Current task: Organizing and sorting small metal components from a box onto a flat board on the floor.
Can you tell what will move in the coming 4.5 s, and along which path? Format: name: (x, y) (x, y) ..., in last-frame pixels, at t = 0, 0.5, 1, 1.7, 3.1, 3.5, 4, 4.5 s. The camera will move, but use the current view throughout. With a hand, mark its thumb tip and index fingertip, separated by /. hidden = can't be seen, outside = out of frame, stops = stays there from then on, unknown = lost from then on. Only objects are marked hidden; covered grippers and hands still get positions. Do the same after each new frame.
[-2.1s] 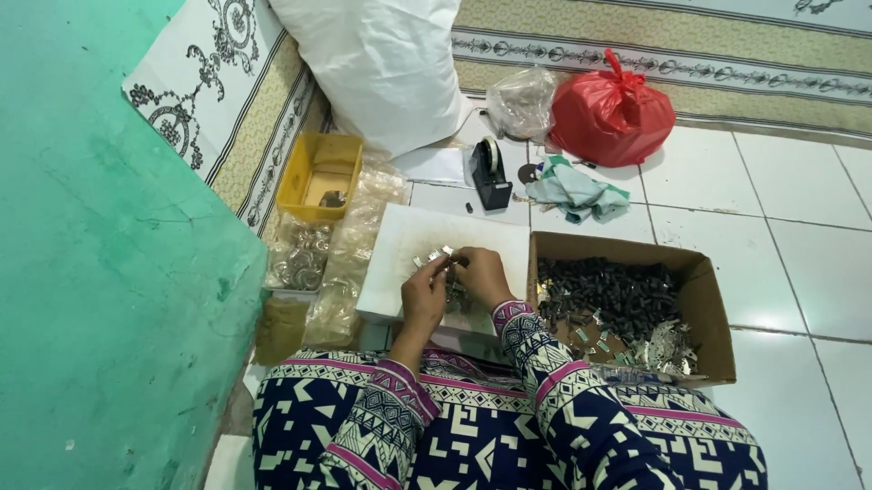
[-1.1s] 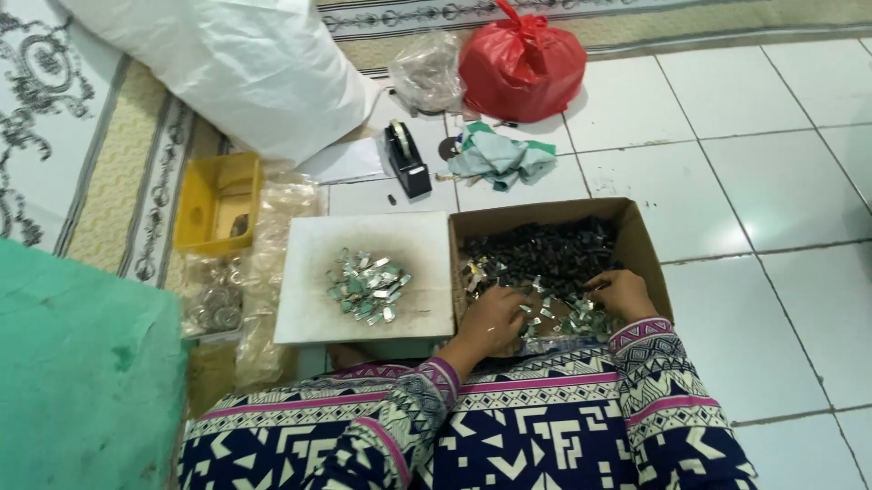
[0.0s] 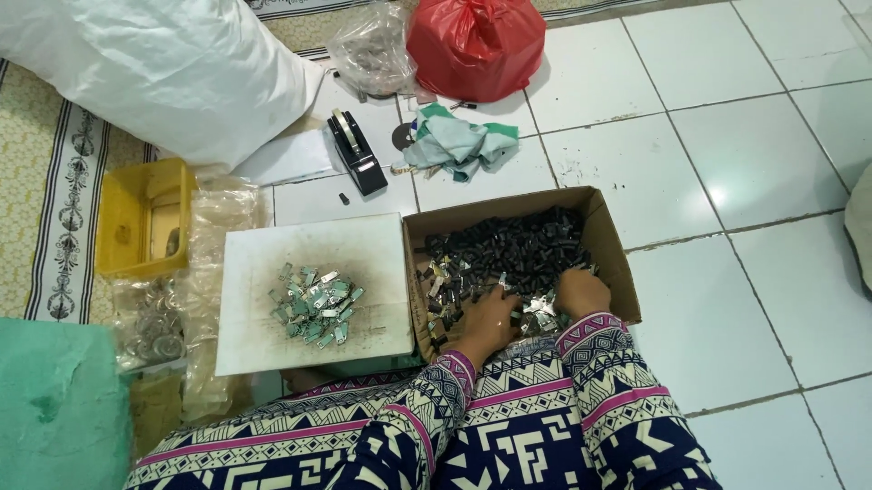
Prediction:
left hand: (515, 329)/(516, 302) (516, 319)/(517, 311) (514, 314)/(519, 306) (512, 323)/(512, 303) (496, 315)/(493, 294) (500, 320)/(493, 292) (493, 313)/(491, 298) (492, 312)/(489, 300)
right hand: (568, 297)/(567, 297) (562, 288)/(560, 292) (551, 308)/(548, 303) (527, 312)/(530, 310) (531, 315)/(537, 308) (536, 298)/(540, 298) (526, 307)/(526, 299) (518, 295)/(505, 289)

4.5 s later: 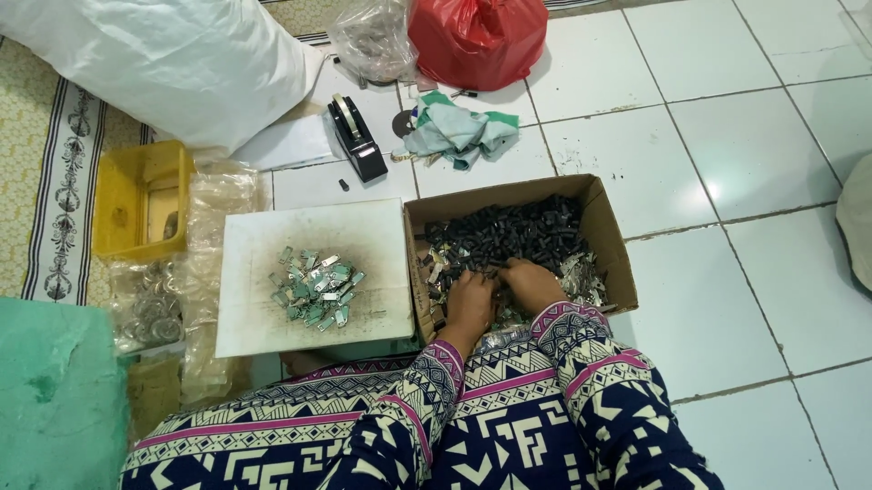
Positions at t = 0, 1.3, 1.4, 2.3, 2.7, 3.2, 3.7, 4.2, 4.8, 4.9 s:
handful of small silver metal plates: (497, 283) (500, 280) (502, 278) (389, 295) (314, 264) (312, 267) hidden hidden hidden hidden
left hand: (491, 302)/(489, 291) (499, 281)/(494, 276) (497, 277)/(495, 275) (392, 300)/(386, 292) (313, 278)/(303, 271) (290, 276)/(288, 258) (397, 286)/(401, 271) (496, 304)/(503, 301) (506, 311)/(499, 286) (509, 308)/(496, 284)
right hand: (518, 286)/(505, 280) (509, 278)/(511, 267) (509, 278)/(511, 268) (393, 294)/(402, 279) (322, 266)/(334, 255) (344, 268)/(329, 246) (492, 272)/(481, 260) (546, 297)/(540, 297) (540, 294)/(534, 283) (539, 295)/(538, 286)

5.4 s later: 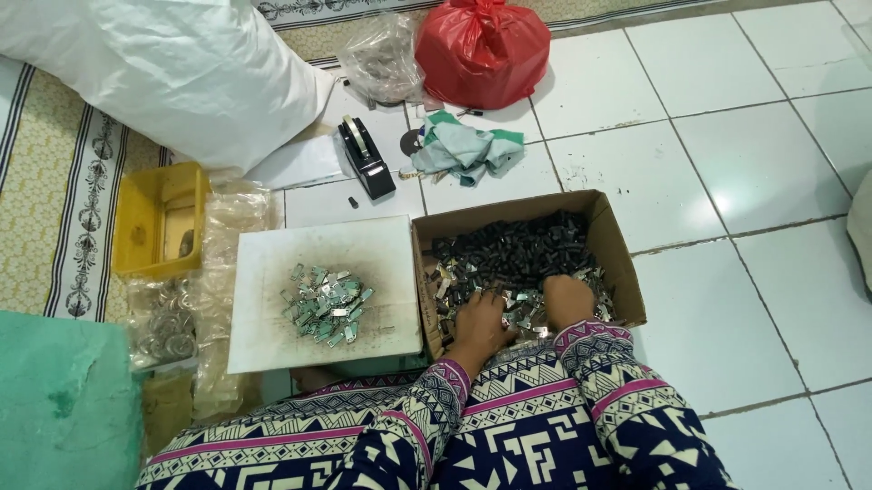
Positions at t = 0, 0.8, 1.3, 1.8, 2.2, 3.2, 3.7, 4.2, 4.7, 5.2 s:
handful of small silver metal plates: hidden (509, 300) (511, 299) (510, 299) (511, 299) (510, 292) (424, 302) (328, 288) (323, 284) hidden
left hand: (512, 333)/(498, 308) (510, 327)/(501, 303) (513, 326)/(508, 308) (505, 324)/(504, 313) (506, 323)/(506, 314) (509, 295)/(505, 293) (420, 308)/(413, 304) (329, 304)/(324, 299) (303, 298)/(303, 276) (410, 308)/(415, 294)
right hand: (558, 296)/(556, 296) (527, 300)/(514, 293) (529, 309)/(521, 304) (523, 318)/(520, 310) (520, 317)/(515, 308) (523, 293)/(516, 285) (428, 303)/(427, 293) (336, 295)/(335, 282) (353, 276)/(337, 266) (534, 284)/(523, 270)

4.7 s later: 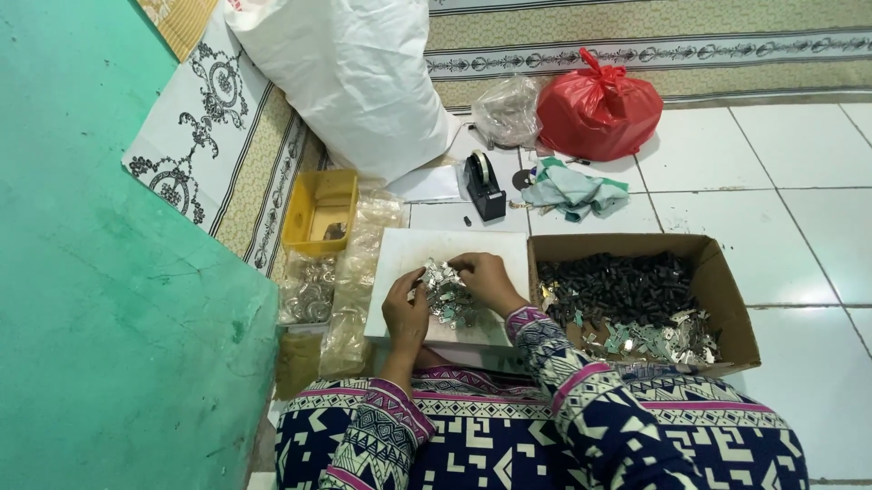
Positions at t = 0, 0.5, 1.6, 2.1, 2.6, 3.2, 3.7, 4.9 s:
left hand: (420, 287)/(423, 268) (514, 308)/(522, 295) (610, 342)/(602, 317) (609, 342)/(599, 315) (607, 340)/(601, 322) (602, 345)/(595, 332) (602, 343)/(599, 332) (605, 336)/(603, 330)
right hand: (464, 274)/(450, 264) (629, 304)/(617, 291) (633, 330)/(621, 325) (638, 325)/(623, 323) (635, 332)/(619, 322) (625, 347)/(613, 326) (622, 344)/(611, 329) (614, 330)/(609, 322)

